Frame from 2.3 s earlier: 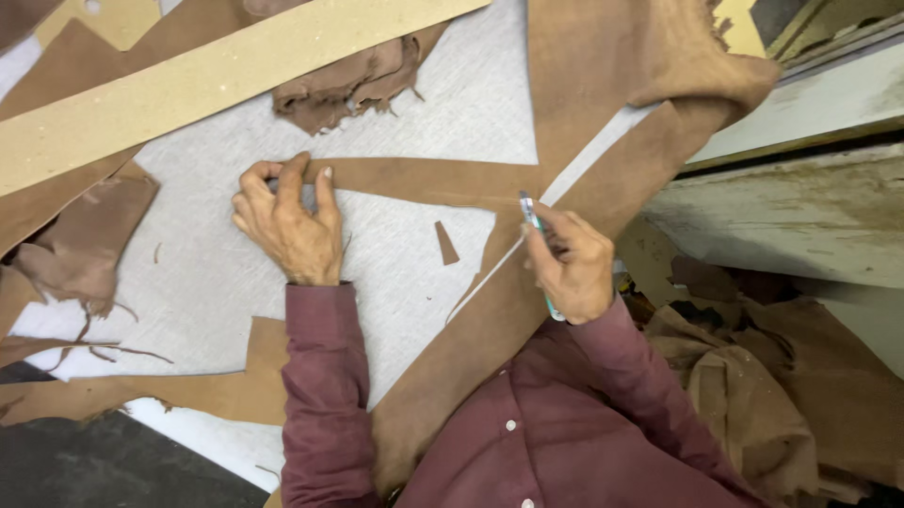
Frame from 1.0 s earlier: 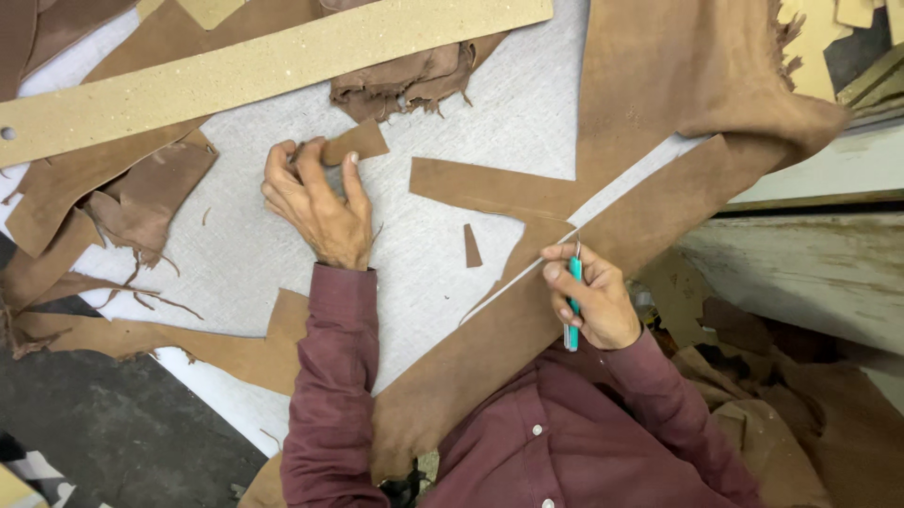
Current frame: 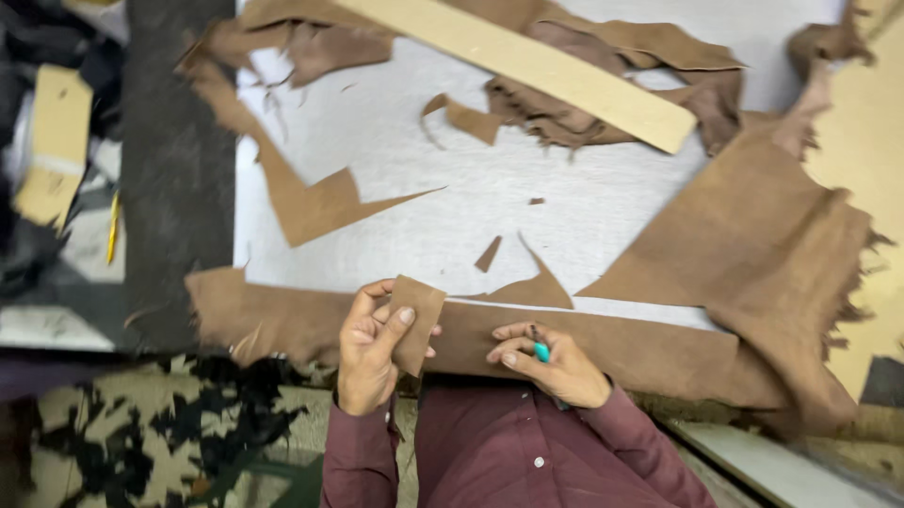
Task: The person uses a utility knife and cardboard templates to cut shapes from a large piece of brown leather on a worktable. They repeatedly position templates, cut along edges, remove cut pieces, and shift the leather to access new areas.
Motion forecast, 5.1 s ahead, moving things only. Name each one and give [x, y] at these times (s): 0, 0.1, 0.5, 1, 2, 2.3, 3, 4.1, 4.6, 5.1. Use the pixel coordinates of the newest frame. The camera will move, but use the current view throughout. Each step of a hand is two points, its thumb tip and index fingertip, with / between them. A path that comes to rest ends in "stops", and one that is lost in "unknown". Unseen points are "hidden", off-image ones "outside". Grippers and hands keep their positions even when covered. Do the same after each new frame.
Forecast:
teal utility knife: [541, 351] [561, 340] [481, 341] [450, 346] [504, 380] [534, 375] [535, 356] [559, 266] [487, 333] [384, 130]
short rectangular leather strip: [415, 322] [382, 359] [216, 339] [178, 203] [189, 205] stops
small triangular leather scrap: [537, 288] [537, 288] [537, 288] [537, 288] [537, 288] [537, 288] [537, 288] [522, 267] [401, 361] hidden
left hand: [407, 312]/[400, 287] [383, 349]/[378, 315] [259, 333]/[248, 287] [194, 229]/[172, 197] [439, 359]/[439, 349] [475, 357]/[473, 348] [503, 258]/[502, 252] [438, 326]/[449, 315] [406, 351]/[423, 338] [376, 377]/[370, 368]
right hand: [505, 356]/[496, 333] [533, 341]/[515, 296] [454, 341]/[467, 293] [428, 339]/[459, 301] [491, 361]/[497, 361] [519, 362]/[526, 362] [520, 345]/[532, 353] [552, 259]/[558, 254] [450, 329]/[448, 302] [353, 84]/[341, 4]

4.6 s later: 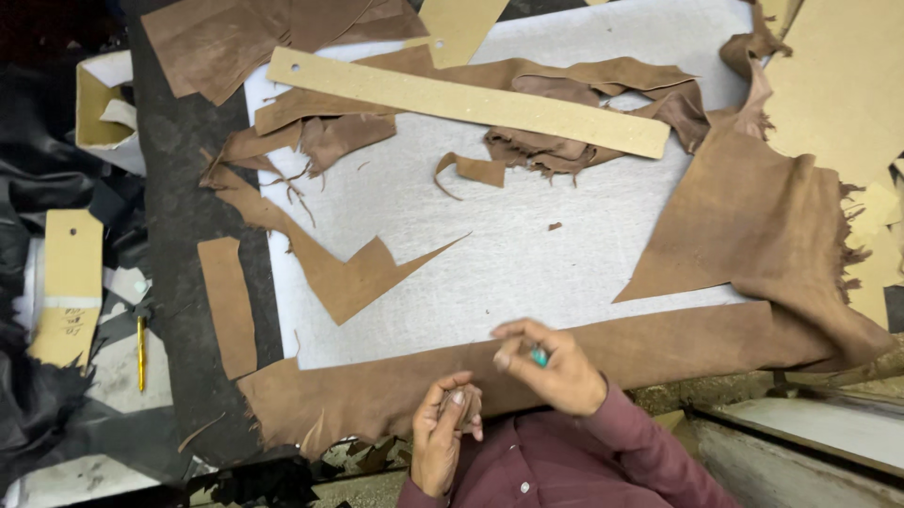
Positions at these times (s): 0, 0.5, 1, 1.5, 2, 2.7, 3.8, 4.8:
teal utility knife: [538, 356] [436, 189] [479, 424] [542, 364] [535, 362] [538, 366] [575, 345] [579, 349]
left hand: [462, 396]/[473, 380] [430, 436]/[421, 428] [453, 418]/[438, 409] [451, 420]/[439, 407] [447, 423]/[391, 273] [486, 305]/[462, 243] [459, 340]/[450, 328] [361, 37]/[432, 55]
right hand: [502, 361]/[492, 336] [409, 158]/[383, 100] [455, 415]/[441, 422] [520, 361]/[529, 377] [512, 362]/[518, 372] [519, 367]/[527, 386] [557, 336]/[566, 338] [558, 342]/[559, 349]

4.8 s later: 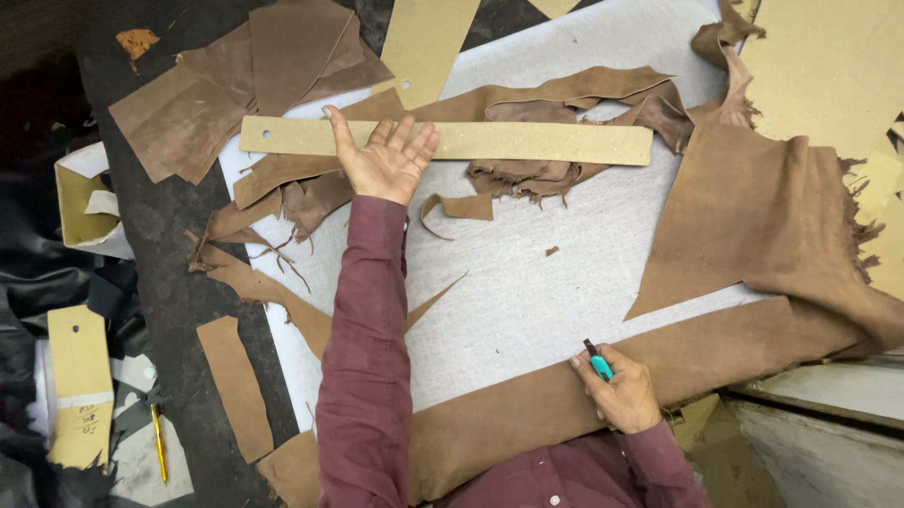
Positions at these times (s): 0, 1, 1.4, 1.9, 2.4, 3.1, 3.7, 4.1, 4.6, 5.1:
teal utility knife: [599, 364] [602, 358] [602, 357] [604, 354] [607, 351] [616, 352] [603, 346] [609, 334] [556, 342] [547, 357]
V-shaped pointed leather scrap: [311, 323] [311, 323] [311, 323] [311, 323] [311, 323] [311, 323] [351, 320] [479, 426] outside hidden
left hand: [324, 96]/[399, 96] [486, 383]/[471, 404] [488, 385]/[475, 401] [397, 357]/[413, 325] [474, 391]/[467, 382] [296, 400]/[386, 343] [366, 336]/[352, 323] [456, 444]/[452, 432] [500, 492]/[503, 485] [305, 290]/[245, 274]
right hand: [575, 361]/[578, 367] [577, 358]/[581, 362] [577, 356]/[581, 360] [580, 354]/[583, 357] [584, 349]/[586, 354] [588, 350]/[594, 356] [579, 348]/[581, 352] [578, 334]/[555, 316] [534, 366]/[513, 338] [523, 364]/[533, 371]

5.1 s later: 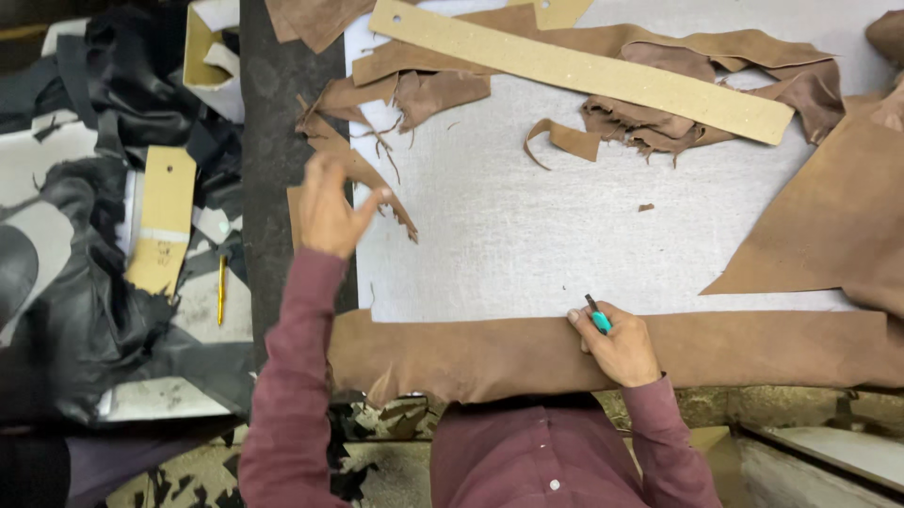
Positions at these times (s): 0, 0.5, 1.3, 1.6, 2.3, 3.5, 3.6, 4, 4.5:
teal utility knife: [599, 319] [597, 317] [566, 295] [534, 297] [556, 143] [534, 235] [528, 232] [570, 241] [850, 340]
notched leather piece with ragged tail: [435, 95] [430, 101] [450, 145] [455, 174] [451, 163] [468, 154] [461, 155] [484, 203] [625, 366]
long cardboard strip template: [582, 71] [582, 71] [582, 71] [582, 71] [573, 107] [648, 47] stops
left hand: [396, 183]/[347, 151] [363, 186]/[355, 159] [461, 397]/[464, 383] [454, 402]/[451, 394] [450, 295]/[430, 263] [454, 173]/[424, 127] [481, 255]/[462, 200] [489, 286]/[497, 269] [579, 347]/[579, 337]
right hand: [574, 319]/[579, 330] [565, 312]/[566, 314] [535, 298]/[534, 279] [514, 304]/[517, 278] [546, 150]/[552, 99] [518, 237]/[537, 226] [512, 235]/[532, 225] [540, 237]/[549, 241] [733, 328]/[727, 281]

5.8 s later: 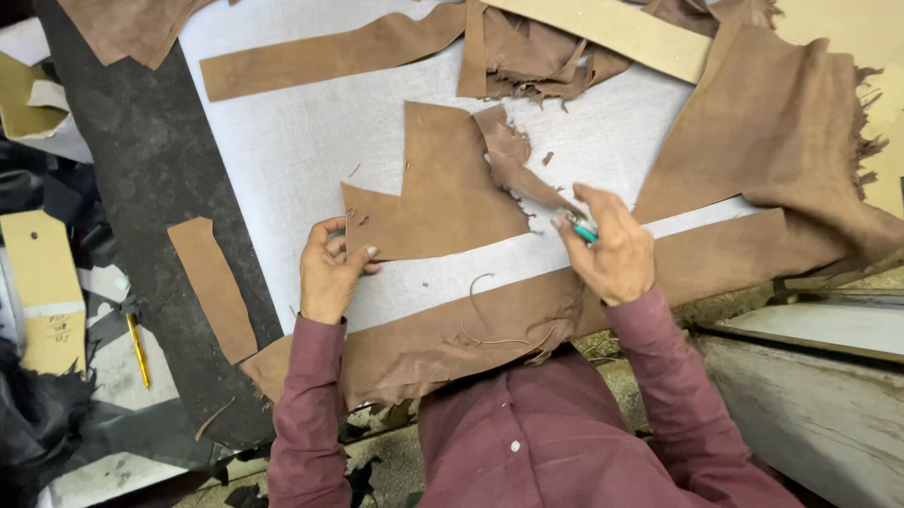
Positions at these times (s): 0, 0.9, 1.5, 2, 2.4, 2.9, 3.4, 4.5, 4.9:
teal utility knife: [581, 230] [571, 205] [525, 216] [554, 260] [764, 284] outside outside [707, 227] [709, 232]
notched leather piece with ragged tail: [441, 190] [443, 197] [442, 185] [460, 203] stops
left hand: [371, 242]/[352, 215] [484, 273]/[449, 205] [383, 254]/[392, 237] [502, 302]/[471, 224] [504, 279]/[477, 208] [478, 252]/[452, 196] [506, 269]/[463, 201] [499, 258]/[452, 198] [520, 276]/[470, 207]
right hand: [558, 215]/[578, 182] [556, 196]/[565, 179] [514, 223]/[526, 212] [553, 267]/[559, 235] [758, 264]/[790, 246] outside [878, 189]/outside [683, 221]/[696, 235] [686, 219]/[699, 237]

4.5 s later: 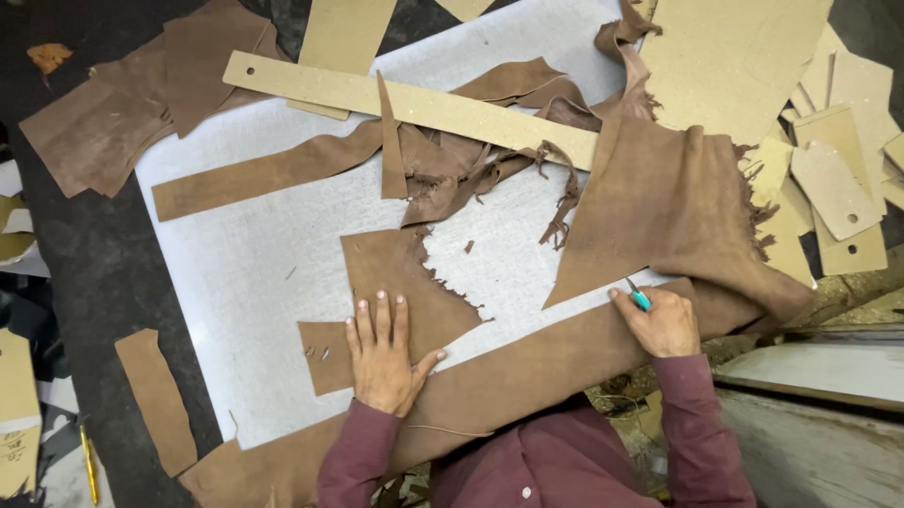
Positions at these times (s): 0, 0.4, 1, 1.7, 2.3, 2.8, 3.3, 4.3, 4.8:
teal utility knife: [638, 296] [642, 300] [640, 304] [644, 312] [643, 311] [642, 304] [635, 302] [618, 307] [614, 308]
left hand: [442, 342]/[391, 289] [463, 359]/[408, 297] [347, 205]/[379, 159] [591, 219]/[609, 98] [464, 332]/[401, 270] [471, 351]/[418, 285] [244, 271]/[292, 225] [569, 347]/[554, 314] [583, 329]/[560, 291]
right hand: [615, 293]/[632, 303] [618, 290]/[636, 305] [618, 291]/[635, 299] [622, 297]/[640, 311] [623, 297]/[639, 302] [622, 289]/[638, 295] [617, 287]/[630, 293] [599, 304]/[604, 304] [597, 308]/[609, 313]

